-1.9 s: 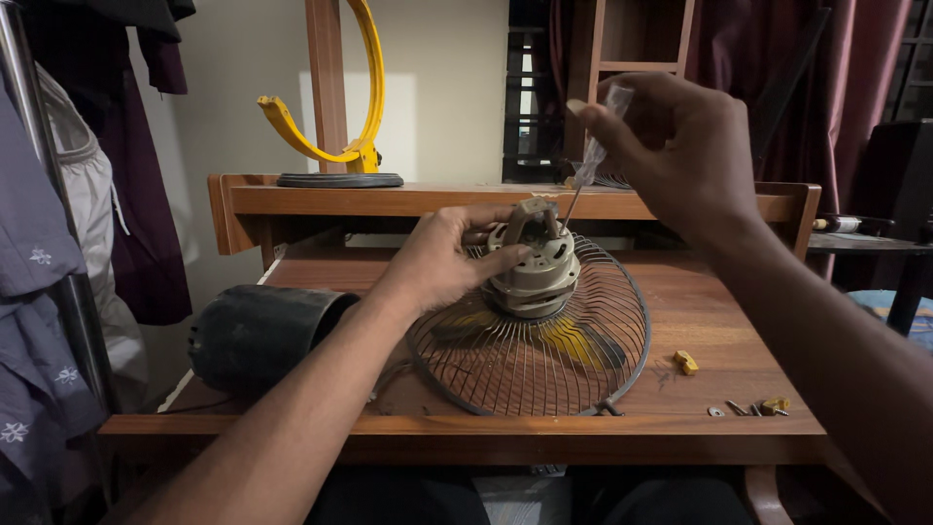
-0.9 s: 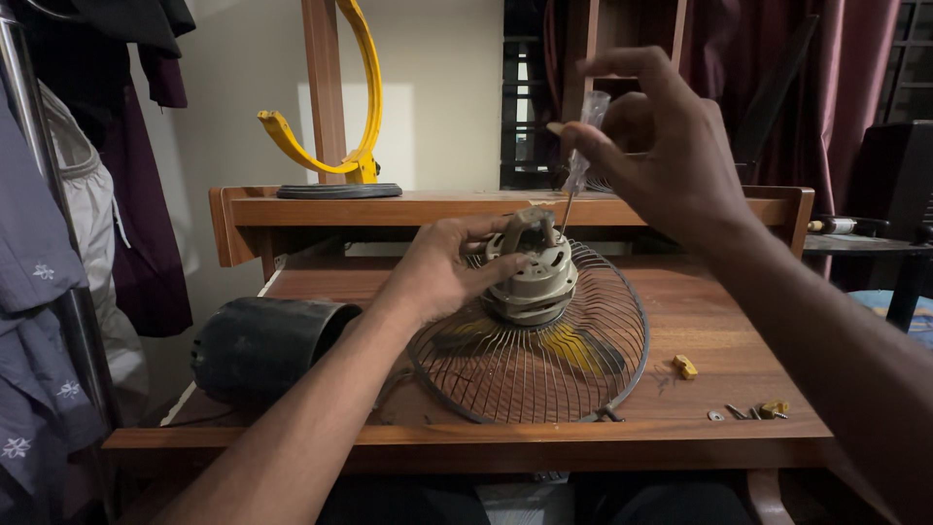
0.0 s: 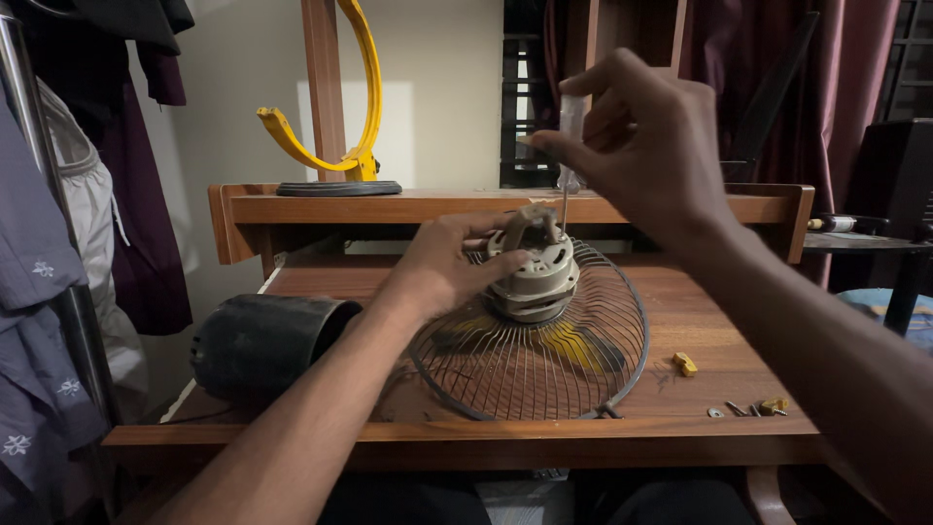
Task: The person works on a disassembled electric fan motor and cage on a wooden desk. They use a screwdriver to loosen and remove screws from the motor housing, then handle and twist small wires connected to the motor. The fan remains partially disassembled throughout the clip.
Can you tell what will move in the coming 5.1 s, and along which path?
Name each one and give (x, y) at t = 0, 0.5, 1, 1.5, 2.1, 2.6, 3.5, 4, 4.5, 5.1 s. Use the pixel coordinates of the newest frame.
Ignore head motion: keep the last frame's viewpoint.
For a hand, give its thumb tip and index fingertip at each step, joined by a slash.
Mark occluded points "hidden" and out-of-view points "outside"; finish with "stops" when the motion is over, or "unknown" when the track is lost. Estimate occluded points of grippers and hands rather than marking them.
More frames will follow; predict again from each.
clear-handled screwdriver: (569, 157) (578, 161) (597, 161) (588, 157) (595, 171) (585, 161) (582, 158) (585, 165) (574, 169) (577, 169)
right hand: (545, 138)/(577, 93) (567, 140)/(590, 98) (583, 129)/(608, 105) (603, 126)/(597, 104) (600, 139)/(616, 113) (603, 128)/(578, 97) (590, 131)/(587, 86) (578, 130)/(608, 119) (557, 146)/(580, 110) (565, 139)/(588, 108)

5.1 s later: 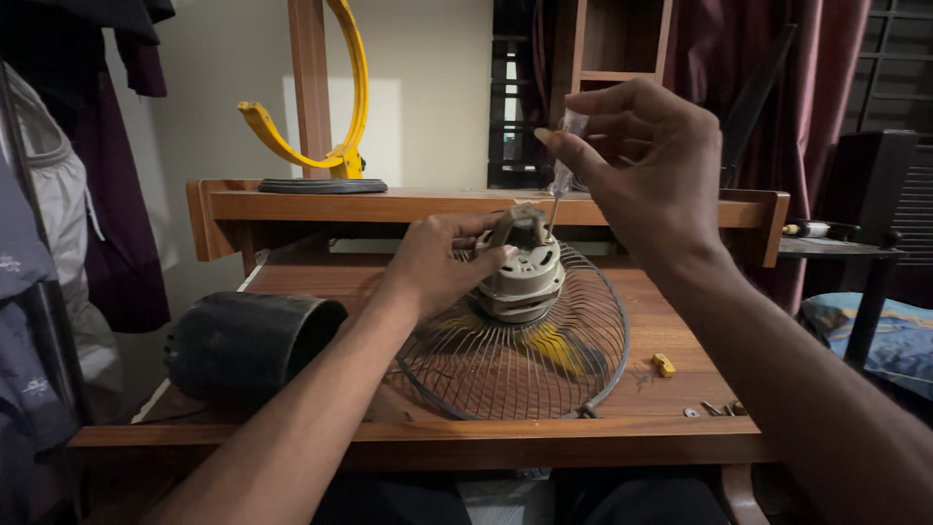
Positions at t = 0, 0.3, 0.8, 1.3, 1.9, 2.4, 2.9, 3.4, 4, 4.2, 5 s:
clear-handled screwdriver: (564, 168) (572, 168) (568, 169) (759, 136) (697, 345) (703, 341) (730, 341) (743, 329) (732, 336) (738, 356) (734, 364)
left hand: (511, 263)/(508, 231) (511, 267)/(506, 227) (513, 260)/(507, 226) (503, 264)/(499, 221) (502, 293)/(483, 205) (504, 297)/(497, 223) (537, 296)/(501, 221) (548, 283)/(464, 232) (549, 307)/(480, 202) stops
right hand: (553, 137)/(575, 107) (583, 140)/(596, 103) (564, 135)/(595, 107) (719, 136)/(712, 107) (680, 397)/(655, 378) (688, 394)/(661, 366) (699, 377)/(678, 358) (712, 370)/(700, 347) (718, 386)/(706, 379) (735, 414)/(706, 401) (730, 369)/(718, 361)

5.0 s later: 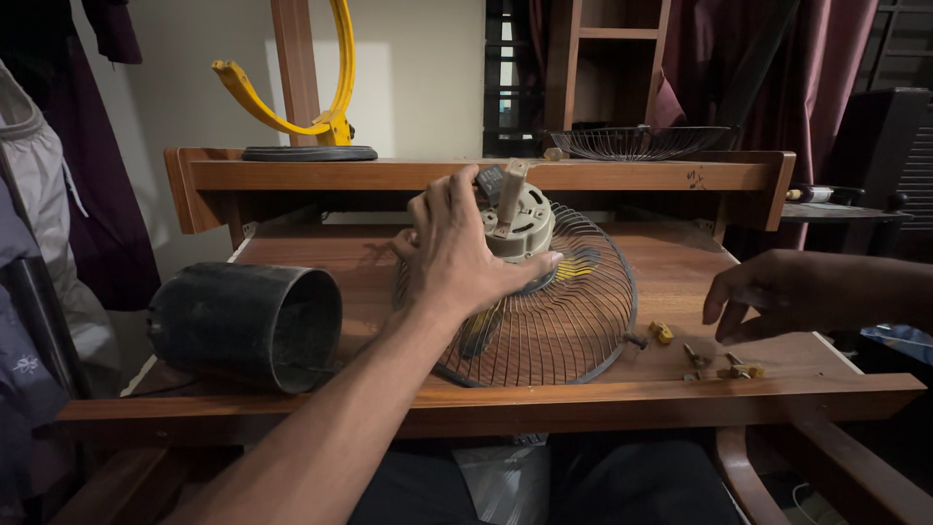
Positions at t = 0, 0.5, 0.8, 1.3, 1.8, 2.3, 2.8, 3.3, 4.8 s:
clear-handled screwdriver: (736, 329) (733, 333) (735, 330) (756, 307) (750, 310) (744, 312) (731, 331) (732, 329) (666, 279)
small metal screw: (723, 373) (723, 373) (723, 373) (723, 373) (723, 373) (723, 373) (715, 376) (707, 378) (597, 245)
left hand: (553, 270)/(473, 169) (553, 247)/(478, 168) (511, 264)/(543, 157) (502, 221)/(535, 167) (521, 215)/(557, 161) (515, 217)/(545, 166) (521, 215)/(549, 161) (518, 219)/(545, 165) (460, 243)/(566, 200)
right hand: (731, 335)/(719, 327) (694, 371)/(683, 370) (696, 372)/(689, 370) (720, 338)/(709, 324) (738, 320)/(719, 311) (722, 353)/(701, 337) (720, 381)/(712, 374) (717, 381)/(693, 376) (630, 234)/(626, 235)

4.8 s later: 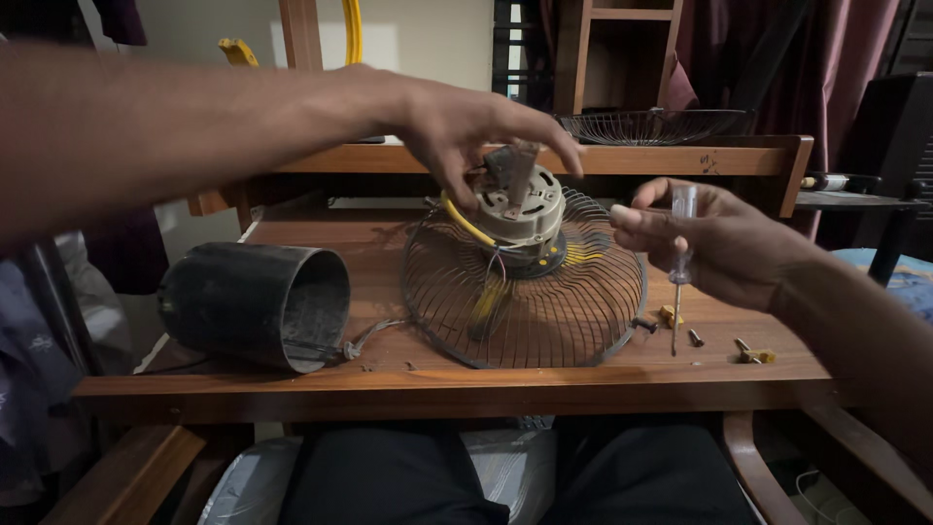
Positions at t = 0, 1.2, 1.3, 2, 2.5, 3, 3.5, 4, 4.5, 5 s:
clear-handled screwdriver: (681, 260) (676, 196) (663, 208) (637, 211) (626, 187) (622, 193) (627, 197) (618, 209) (624, 198) (622, 211)
small metal screw: (614, 219) (582, 182) (577, 195) (554, 213) (549, 213) (547, 213) (541, 213) hidden hidden hidden
left hand: (470, 222)/(580, 177) (545, 238)/(561, 176) (546, 243)/(557, 178) (547, 240)/(561, 175) (551, 241)/(562, 175) (551, 243)/(562, 180) (556, 244)/(564, 178) (553, 245)/(564, 181) (553, 247)/(561, 185) (566, 250)/(569, 182)
right hand: (644, 214)/(641, 215) (618, 184)/(618, 176) (597, 200)/(611, 196) (582, 216)/(599, 211) (575, 213)/(589, 201) (577, 218)/(579, 201) (567, 216)/(581, 215) (567, 222)/(583, 214) (567, 222)/(585, 210) (563, 228)/(580, 215)

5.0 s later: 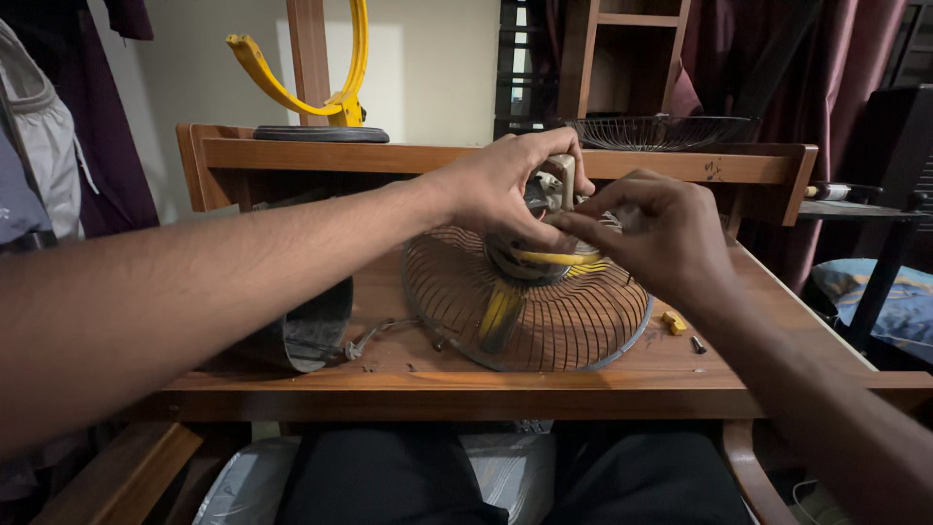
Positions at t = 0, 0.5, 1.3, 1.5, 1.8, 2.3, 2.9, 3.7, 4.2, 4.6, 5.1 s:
clear-handled screwdriver: (631, 217) (641, 209) (698, 184) (759, 188) (739, 169) (690, 114) (650, 122) (650, 125) (633, 128) (625, 123) (648, 134)
right hand: (571, 232)/(589, 220) (574, 221)/(600, 221) (708, 136)/(732, 142) (797, 144)/(789, 130) (742, 170)/(745, 140) (697, 119)/(770, 62) (642, 121)/(717, 52) (645, 134)/(713, 69) (650, 106)/(686, 74) (634, 106)/(673, 80) (661, 82)/(704, 74)

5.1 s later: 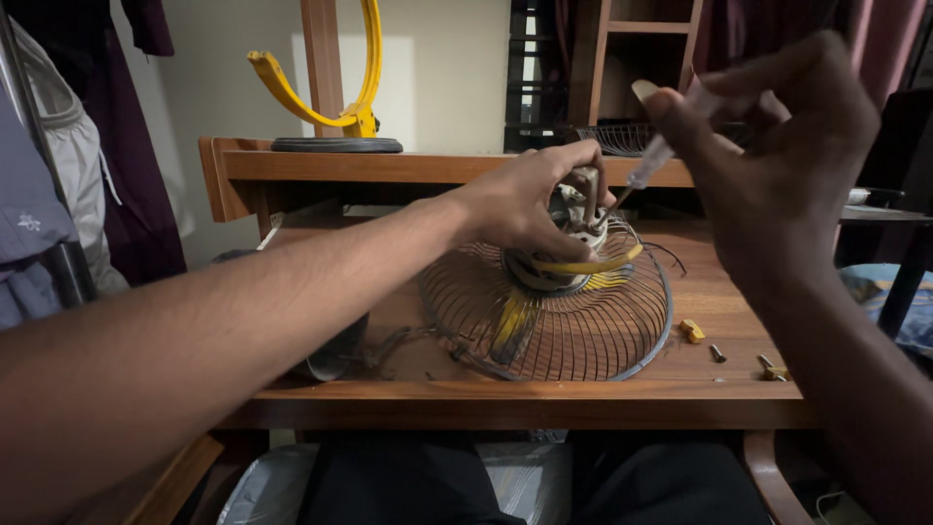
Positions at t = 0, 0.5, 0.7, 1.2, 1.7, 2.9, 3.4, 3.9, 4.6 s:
clear-handled screwdriver: (660, 147) (647, 145) (666, 145) (658, 142) (658, 141) (682, 125) (725, 143) (689, 154) (687, 159)
left hand: (592, 268)/(600, 195) (592, 264)/(601, 195) (594, 264)/(603, 197) (591, 262)/(598, 197) (586, 259)/(600, 192) (599, 268)/(608, 195) (589, 266)/(607, 192) (591, 268)/(609, 189) (589, 266)/(612, 180)
right hand: (674, 96)/(718, 87) (669, 109)/(701, 89) (669, 110)/(728, 89) (675, 122)/(704, 89) (669, 126)/(713, 77) (631, 149)/(697, 118) (757, 97)/(806, 79) (720, 120)/(771, 110) (715, 124)/(766, 118)

